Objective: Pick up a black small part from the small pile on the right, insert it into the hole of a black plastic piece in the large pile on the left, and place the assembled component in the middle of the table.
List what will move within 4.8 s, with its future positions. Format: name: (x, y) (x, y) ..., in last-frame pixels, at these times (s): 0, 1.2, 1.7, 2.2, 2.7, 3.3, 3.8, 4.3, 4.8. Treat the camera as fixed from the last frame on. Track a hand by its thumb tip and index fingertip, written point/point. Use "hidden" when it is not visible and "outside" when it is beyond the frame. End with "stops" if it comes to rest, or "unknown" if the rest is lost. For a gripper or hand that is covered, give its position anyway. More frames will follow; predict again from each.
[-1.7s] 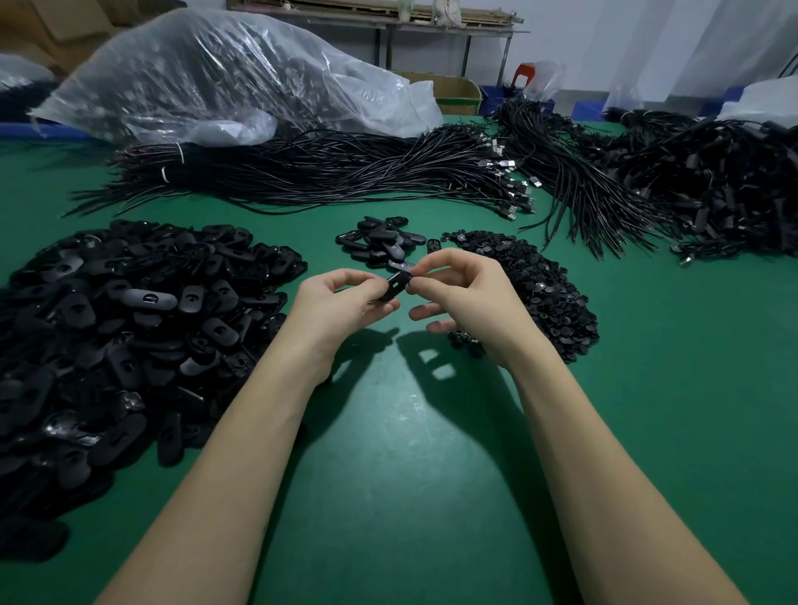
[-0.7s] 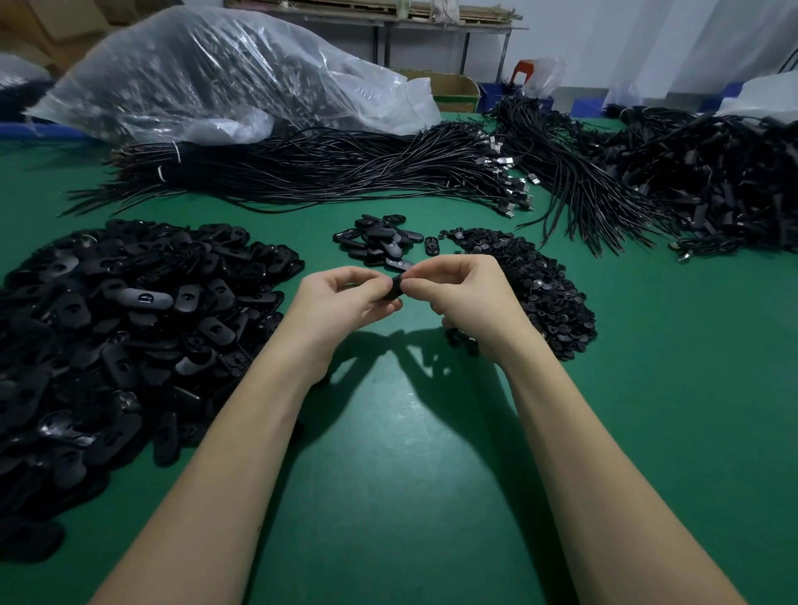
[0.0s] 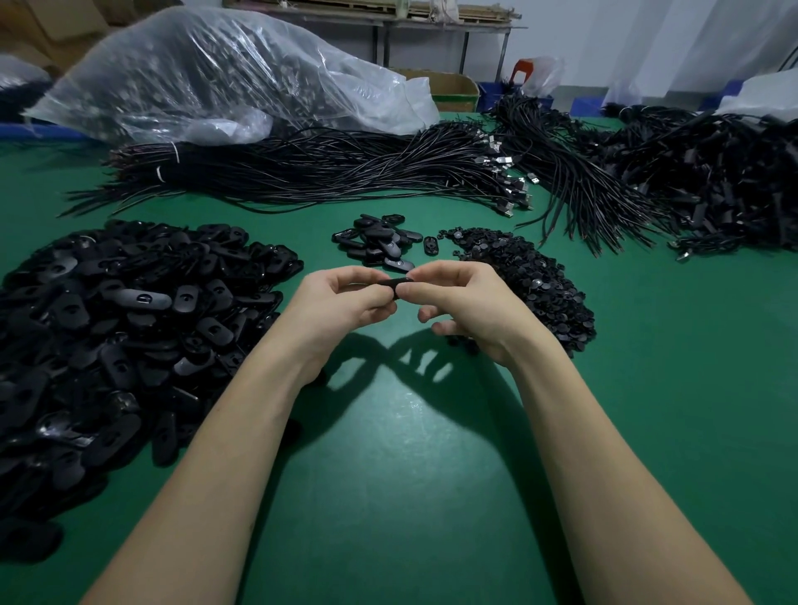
black oval plastic shell: (394, 286) (388, 295) (390, 302) (386, 304) (392, 288) (388, 235) hidden hidden hidden
left hand: (388, 293)/(389, 286) (386, 301)/(387, 294) (387, 312)/(389, 304) (385, 311)/(387, 304) (391, 287)/(380, 276) (394, 295)/(387, 299) (397, 310)/(391, 313) (381, 313)/(372, 311) (394, 310)/(389, 317)
right hand: (395, 291)/(403, 285) (396, 299)/(401, 300) (397, 307)/(400, 305) (396, 311)/(399, 313) (406, 289)/(408, 285) (388, 226)/(391, 226) (326, 261)/(321, 263) (290, 269)/(280, 260) (298, 259)/(286, 254)

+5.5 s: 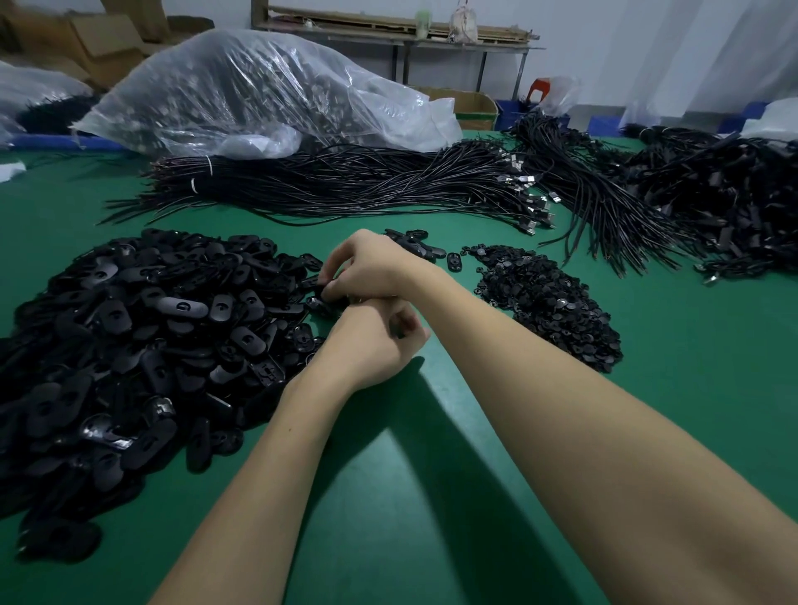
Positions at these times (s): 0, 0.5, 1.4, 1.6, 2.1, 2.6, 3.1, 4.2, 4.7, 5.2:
black oval plastic shell: (327, 296) (404, 311) (414, 323) (414, 324) (411, 323) (411, 321) (414, 301) (421, 304) stops
small black plastic insert: (454, 262) (457, 257) (463, 248) (466, 249) (462, 263) (457, 280) (451, 302) (439, 299) (439, 300) hidden
left hand: (414, 323)/(410, 325) (421, 308)/(405, 308) (426, 319)/(409, 322) (424, 320)/(409, 322) (422, 316)/(408, 321) (418, 313)/(411, 319) (406, 297)/(415, 289) (408, 298)/(407, 293) (409, 302)/(410, 290) (417, 304)/(413, 294)
right hand: (328, 291)/(323, 287) (414, 295)/(408, 307) (453, 250)/(453, 243) (458, 251)/(464, 253) (488, 261)/(484, 263) (472, 234)/(478, 237) (455, 309)/(446, 300) (437, 306)/(431, 296) (441, 306)/(436, 299) (436, 301)/(438, 300)

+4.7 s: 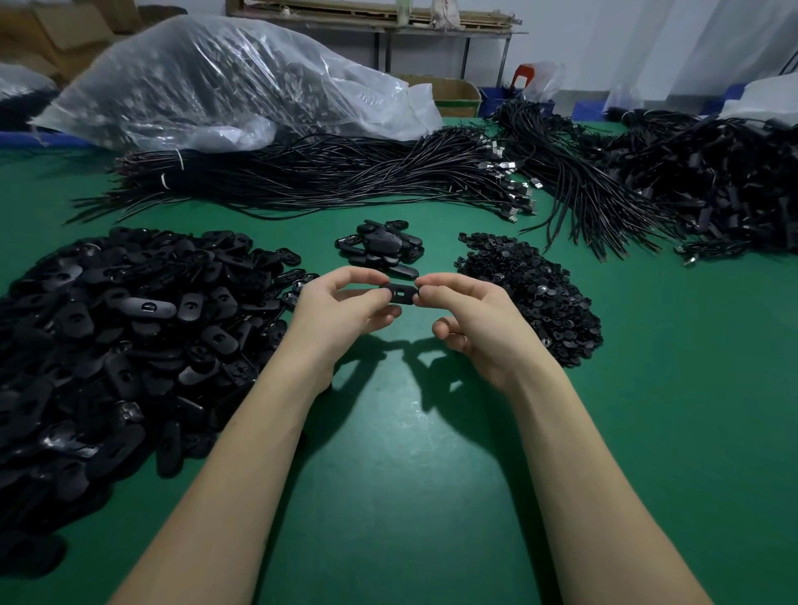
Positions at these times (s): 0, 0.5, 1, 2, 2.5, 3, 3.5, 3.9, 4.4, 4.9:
black oval plastic shell: (399, 294) (401, 291) (401, 293) (402, 299) (402, 308) (401, 309) (401, 315) (402, 323) (399, 304) (387, 223)
left hand: (386, 294)/(386, 282) (394, 296)/(390, 285) (397, 299)/(395, 287) (398, 302)/(396, 297) (398, 313)/(400, 310) (402, 315)/(400, 310) (401, 322)/(400, 315) (403, 326)/(403, 323) (390, 305)/(395, 293) (386, 220)/(393, 214)
right hand: (418, 297)/(413, 289) (414, 291)/(415, 291) (410, 288)/(412, 288) (410, 300)/(412, 296) (409, 315)/(417, 315) (409, 317)/(418, 317) (409, 323)/(419, 324) (410, 334)/(419, 333) (412, 304)/(419, 294) (410, 302)/(412, 306)

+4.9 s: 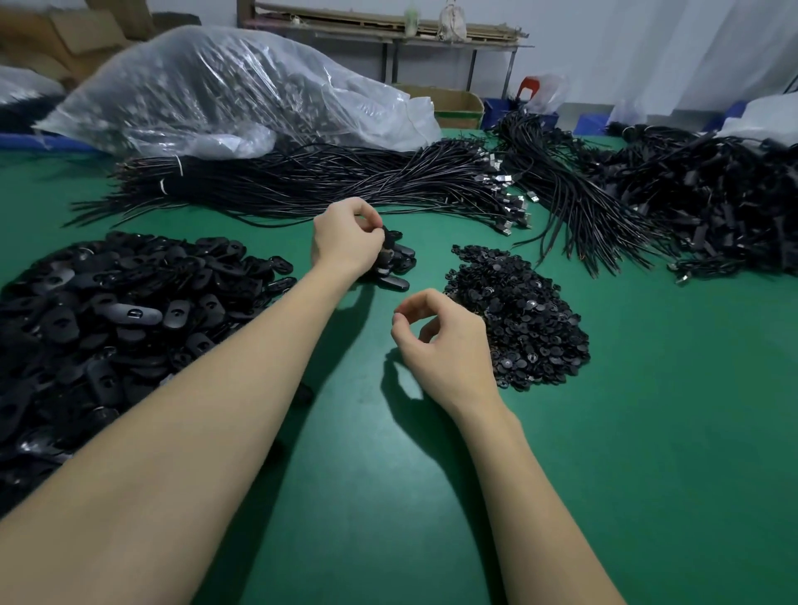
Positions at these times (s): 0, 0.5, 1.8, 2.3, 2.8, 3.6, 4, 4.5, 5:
black oval plastic shell: (378, 234) (410, 251) stops
black oval plastic shell: hidden hidden hidden (253, 281) (279, 271) (427, 315) (424, 313) (426, 318) (414, 322)
left hand: (377, 231)/(384, 226) (397, 283)/(389, 282) unknown
right hand: (396, 315)/(397, 319) (398, 316)/(400, 319) (258, 297)/(263, 300) (264, 298)/(264, 297) (289, 263)/(283, 256) (436, 318)/(437, 308) (438, 317)/(433, 297) (431, 318)/(421, 299) (450, 296)/(453, 286)

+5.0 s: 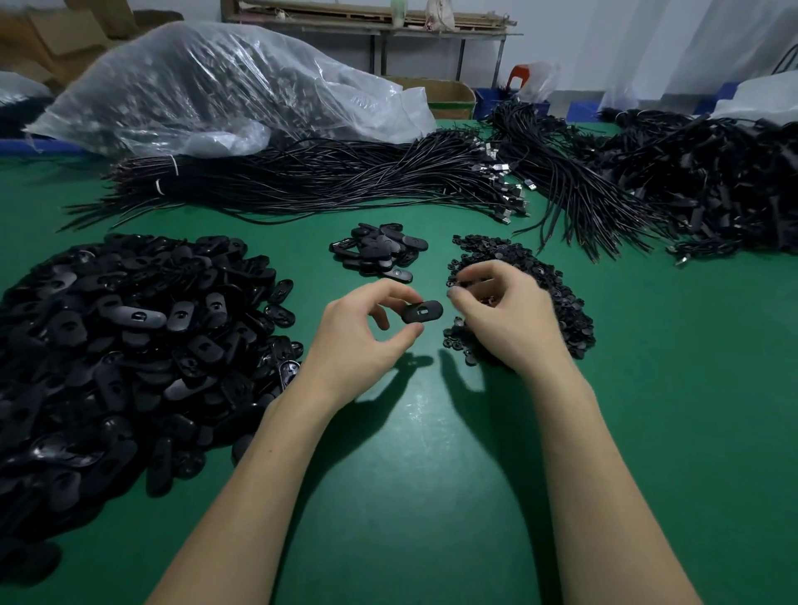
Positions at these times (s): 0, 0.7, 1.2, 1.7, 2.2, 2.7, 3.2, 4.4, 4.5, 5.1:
small black plastic insert: hidden (492, 304) (487, 292) (452, 285) (443, 291) (436, 295) (438, 292) hidden hidden hidden
right hand: (456, 285)/(459, 275) (508, 306)/(494, 296) (498, 300)/(488, 288) (451, 291)/(450, 283) (440, 298)/(445, 292) (438, 298)/(436, 290) (440, 296)/(444, 295) (428, 308)/(423, 307) (425, 308)/(423, 307) (420, 314)/(429, 312)

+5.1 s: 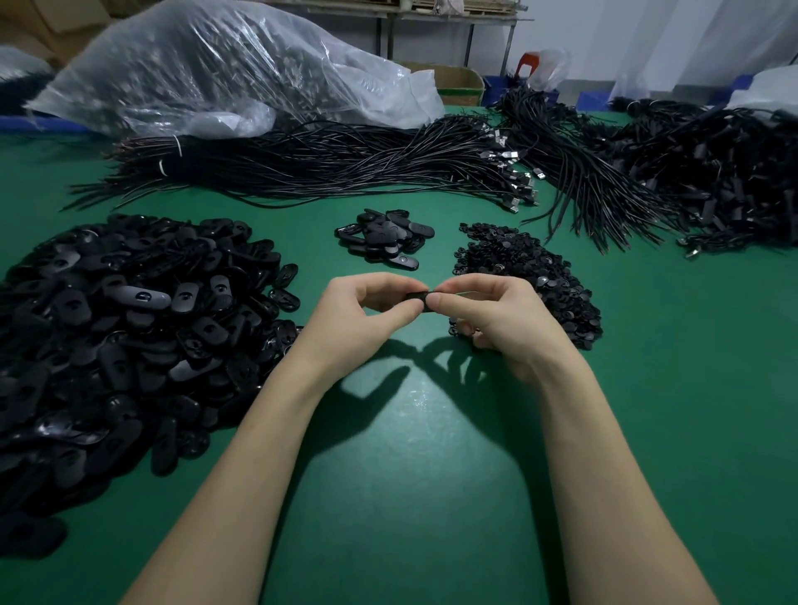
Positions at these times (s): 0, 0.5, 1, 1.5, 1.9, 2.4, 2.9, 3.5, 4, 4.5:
black oval plastic shell: (420, 299) (413, 296) (409, 306) (403, 311) (401, 317) (401, 312) (400, 231) (391, 218) stops
black oval plastic shell: hidden hidden hidden hidden hidden hidden hidden hidden (286, 297) (308, 260)
left hand: (419, 304)/(427, 290) (409, 301)/(417, 291) (408, 308)/(414, 303) (402, 314)/(406, 309) (400, 321)/(405, 316) (401, 312)/(404, 309) (407, 300)/(400, 298) (413, 306)/(407, 308) (388, 310)/(383, 292) (395, 319)/(387, 324)
right hand: (427, 300)/(436, 299) (426, 300)/(429, 294) (420, 313)/(425, 309) (411, 319)/(416, 315) (411, 326)/(416, 322) (413, 321)/(415, 315) (405, 222)/(408, 223) (394, 208)/(393, 211) (282, 292)/(303, 281) (325, 252)/(326, 250)

